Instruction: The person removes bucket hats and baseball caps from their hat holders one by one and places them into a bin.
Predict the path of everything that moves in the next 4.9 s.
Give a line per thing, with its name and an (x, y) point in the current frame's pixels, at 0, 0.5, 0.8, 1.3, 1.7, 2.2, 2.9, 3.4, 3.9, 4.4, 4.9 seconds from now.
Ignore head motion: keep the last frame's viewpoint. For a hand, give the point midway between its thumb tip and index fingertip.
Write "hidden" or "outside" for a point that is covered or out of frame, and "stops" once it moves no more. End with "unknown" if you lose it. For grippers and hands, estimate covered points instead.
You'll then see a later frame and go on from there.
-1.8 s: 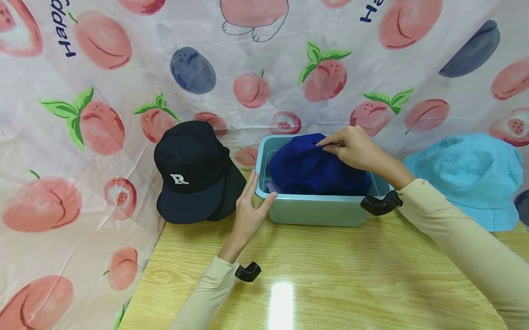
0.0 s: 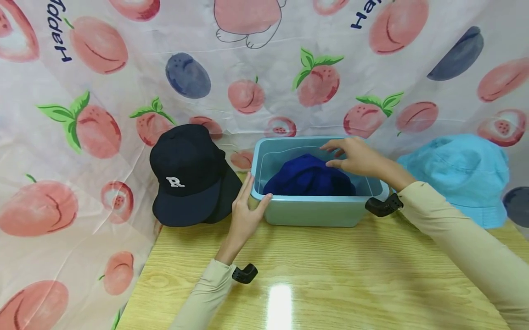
right hand: (324, 158) (345, 148) (358, 144) (379, 137) (393, 135) (406, 136) (428, 137) (440, 143) (457, 152) (471, 145) (484, 135)

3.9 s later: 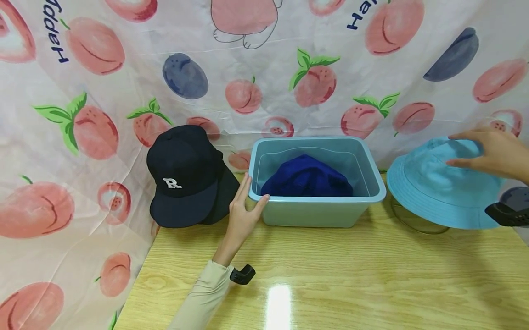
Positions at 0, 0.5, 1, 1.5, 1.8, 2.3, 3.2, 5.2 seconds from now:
light blue bucket hat: (445, 182) (445, 182) (446, 175) (447, 169) (445, 170) (448, 167) (453, 172) hidden
right hand: (452, 152) (466, 145) (479, 135) (484, 124) (482, 126) (486, 120) (490, 129) unknown

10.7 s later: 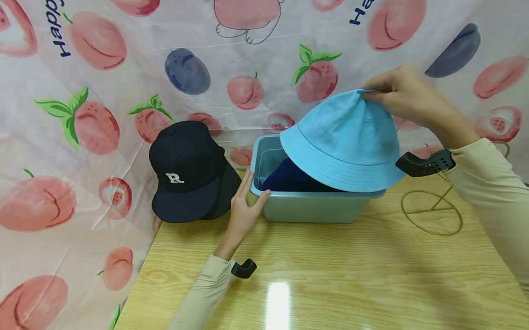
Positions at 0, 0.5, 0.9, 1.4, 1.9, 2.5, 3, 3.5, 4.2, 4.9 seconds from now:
light blue bucket hat: (345, 144) (331, 147) (325, 144) (315, 150) (318, 153) (312, 165) (310, 170) stops
right hand: (360, 94) (344, 101) (335, 100) (327, 108) (330, 114) (321, 135) (320, 152) (330, 150) (352, 161) (364, 179)

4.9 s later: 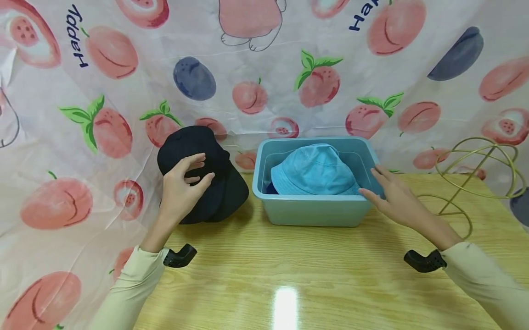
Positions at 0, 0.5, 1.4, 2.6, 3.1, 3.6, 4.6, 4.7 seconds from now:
navy baseball cap with white R: (196, 172) (196, 172) (196, 173) (196, 173) (192, 164) (191, 158) (192, 142) (195, 139)
left hand: (211, 165) (198, 159) (187, 141) (182, 139) (176, 128) (173, 120) (171, 101) (174, 99)

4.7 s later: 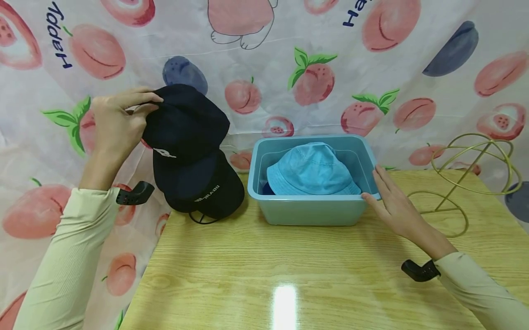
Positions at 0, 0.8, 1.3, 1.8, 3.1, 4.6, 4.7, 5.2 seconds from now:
navy baseball cap with white R: (185, 140) (228, 129) (256, 129) (282, 131) (320, 165) (324, 169) (325, 169) (317, 167)
left hand: (162, 99) (211, 86) (238, 85) (270, 92) (320, 141) (326, 160) (325, 160) (303, 154)

